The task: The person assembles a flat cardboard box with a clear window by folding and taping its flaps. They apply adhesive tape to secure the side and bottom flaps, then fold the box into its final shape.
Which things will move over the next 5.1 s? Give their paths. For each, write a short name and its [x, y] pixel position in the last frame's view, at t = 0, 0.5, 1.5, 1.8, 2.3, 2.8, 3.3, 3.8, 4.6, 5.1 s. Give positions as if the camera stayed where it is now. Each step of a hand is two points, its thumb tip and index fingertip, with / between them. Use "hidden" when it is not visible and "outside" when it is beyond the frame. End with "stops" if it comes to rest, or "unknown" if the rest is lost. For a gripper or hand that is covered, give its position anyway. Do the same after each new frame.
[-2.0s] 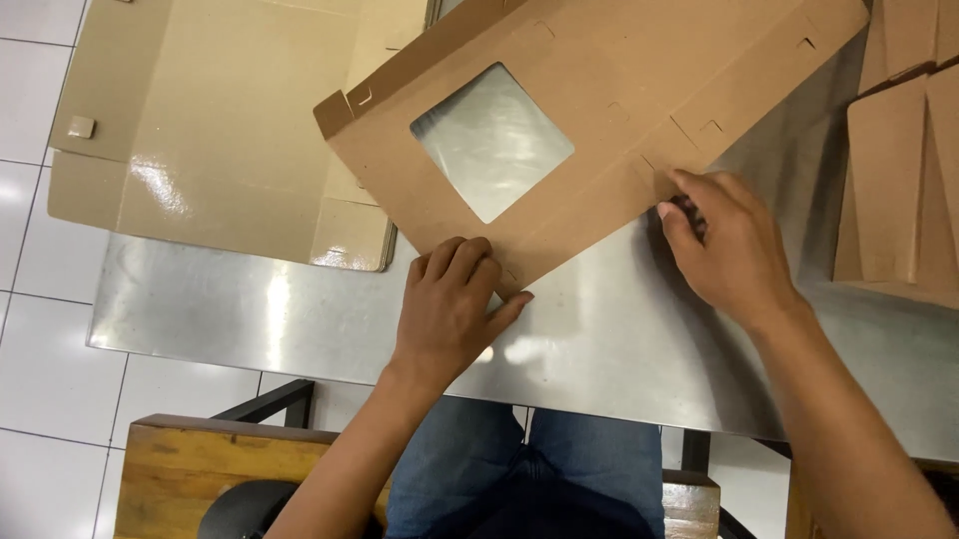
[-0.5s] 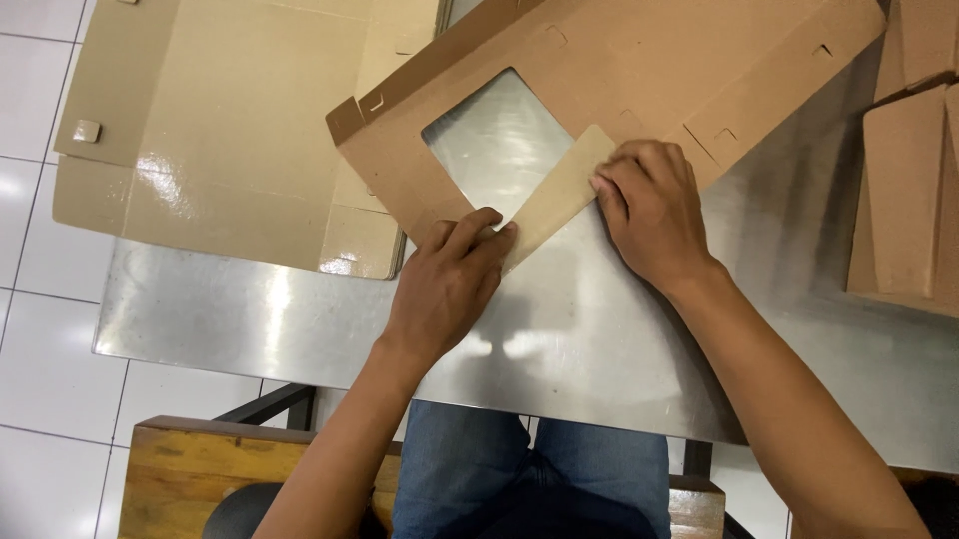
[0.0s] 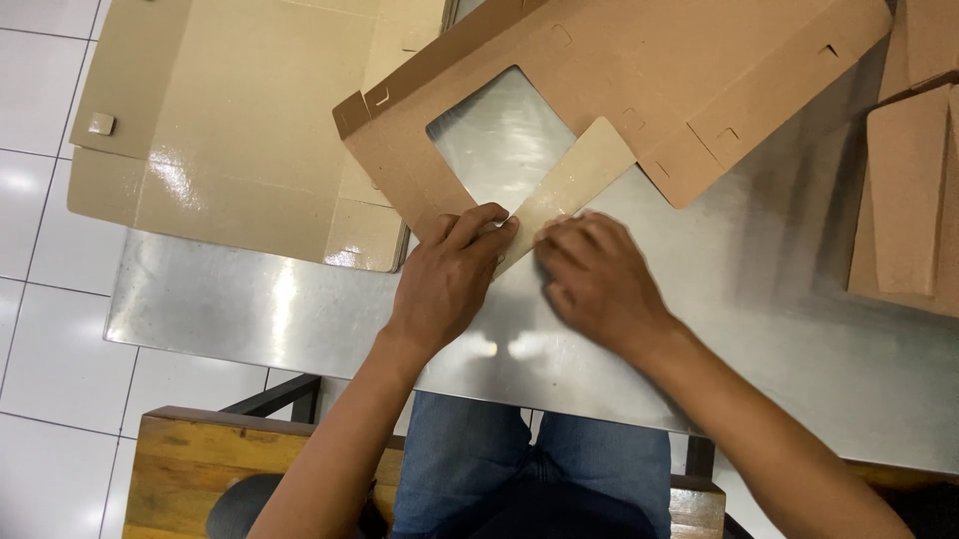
left hand: [491, 249]/[509, 233] [493, 247]/[511, 235] [492, 249]/[515, 234] [490, 250]/[513, 233] [492, 247]/[512, 233] [500, 250]/[512, 237] [491, 253]/[514, 230] [492, 249]/[511, 231] [491, 249]/[512, 234] [511, 296]/[442, 238]
right hand: [548, 267]/[537, 252] [519, 297]/[502, 288] [650, 187]/[641, 169] [631, 189]/[626, 168] [561, 242]/[570, 234] [498, 299]/[503, 293] [645, 201]/[630, 169] [601, 218]/[593, 198] [650, 205]/[635, 170] [687, 185]/[712, 142]

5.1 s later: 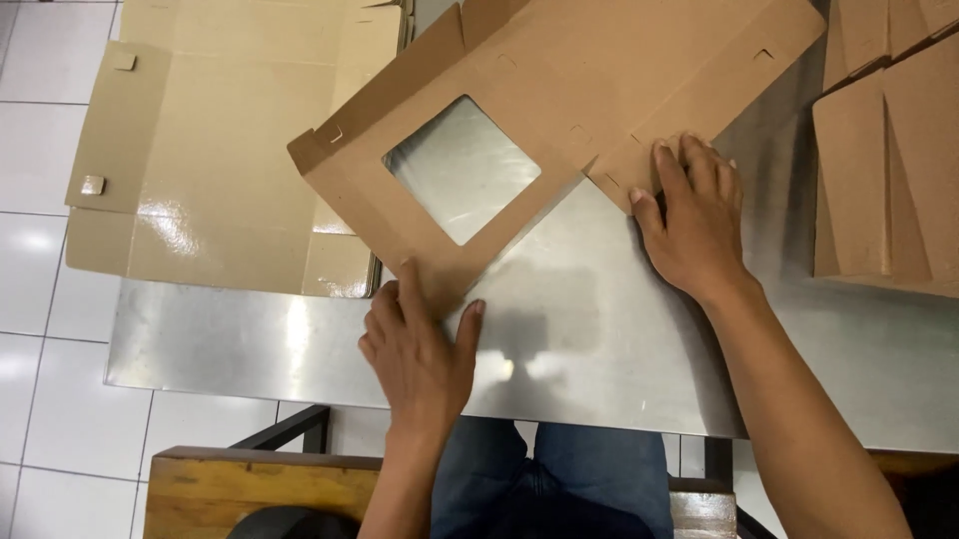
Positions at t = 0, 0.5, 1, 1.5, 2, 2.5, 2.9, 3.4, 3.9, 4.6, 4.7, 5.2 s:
brown cardboard box blank with window: [586, 93] [536, 103] [498, 128] [500, 132] [513, 135] stops
left hand: [479, 312]/[406, 263] [382, 267]/[338, 293] [266, 254]/[231, 224] [281, 258]/[231, 231] [451, 225]/[457, 199] [451, 219]/[475, 205] [451, 218]/[473, 206] [451, 221]/[472, 208] [458, 223]/[475, 210] [530, 228]/[478, 206] [525, 227]/[479, 203] [492, 229]/[479, 206]
right hand: [636, 191]/[658, 148] [588, 269]/[595, 217] [507, 316]/[501, 221] [512, 248]/[501, 241] [504, 209]/[514, 166] [510, 213]/[512, 204] [503, 262]/[468, 239] [517, 258]/[481, 234] [556, 251]/[528, 233] [573, 243]/[541, 222] stops

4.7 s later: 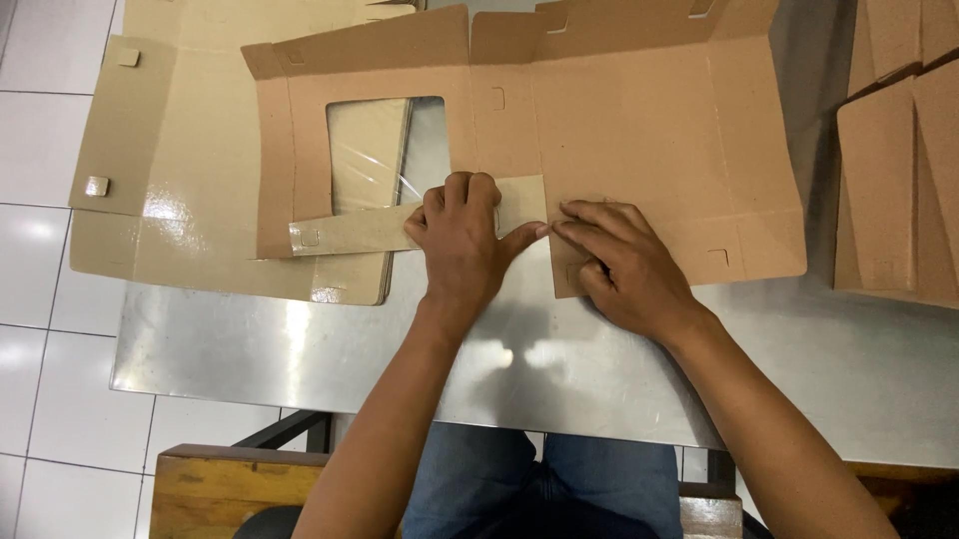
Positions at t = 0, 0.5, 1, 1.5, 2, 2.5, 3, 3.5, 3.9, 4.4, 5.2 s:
left hand: [541, 234]/[494, 209] [507, 235]/[494, 212] [492, 234]/[512, 209] [494, 238]/[508, 214] [494, 238]/[511, 215] [495, 240]/[513, 229] [493, 244]/[518, 241] [557, 250]/[566, 241] [562, 242]/[560, 238] [555, 224]/[548, 234] [550, 226]/[584, 215]
right hand: [590, 256]/[558, 232] [596, 255]/[564, 230] [668, 304]/[670, 243] [752, 296]/[768, 240] [786, 259]/[771, 230] [770, 260]/[746, 239] [763, 244]/[768, 197] [788, 252]/[753, 221] [761, 256]/[745, 229] [720, 237]/[720, 235] [688, 230]/[685, 225]

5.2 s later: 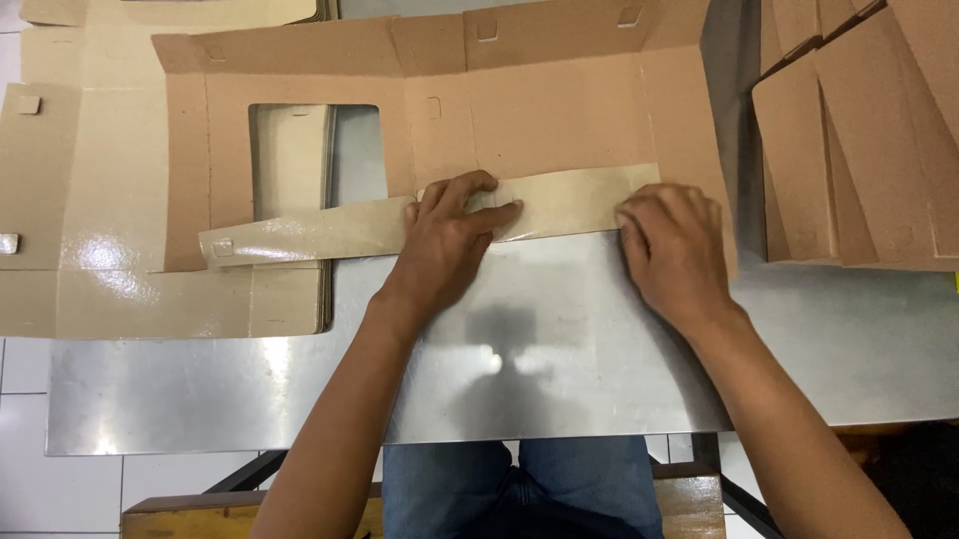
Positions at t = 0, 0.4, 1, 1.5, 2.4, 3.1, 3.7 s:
right hand: [622, 220]/[619, 216] [542, 260]/[532, 246] [516, 272]/[505, 255] [591, 266]/[575, 239] [682, 258]/[677, 225] [552, 247]/[559, 242] [535, 292]/[514, 261]

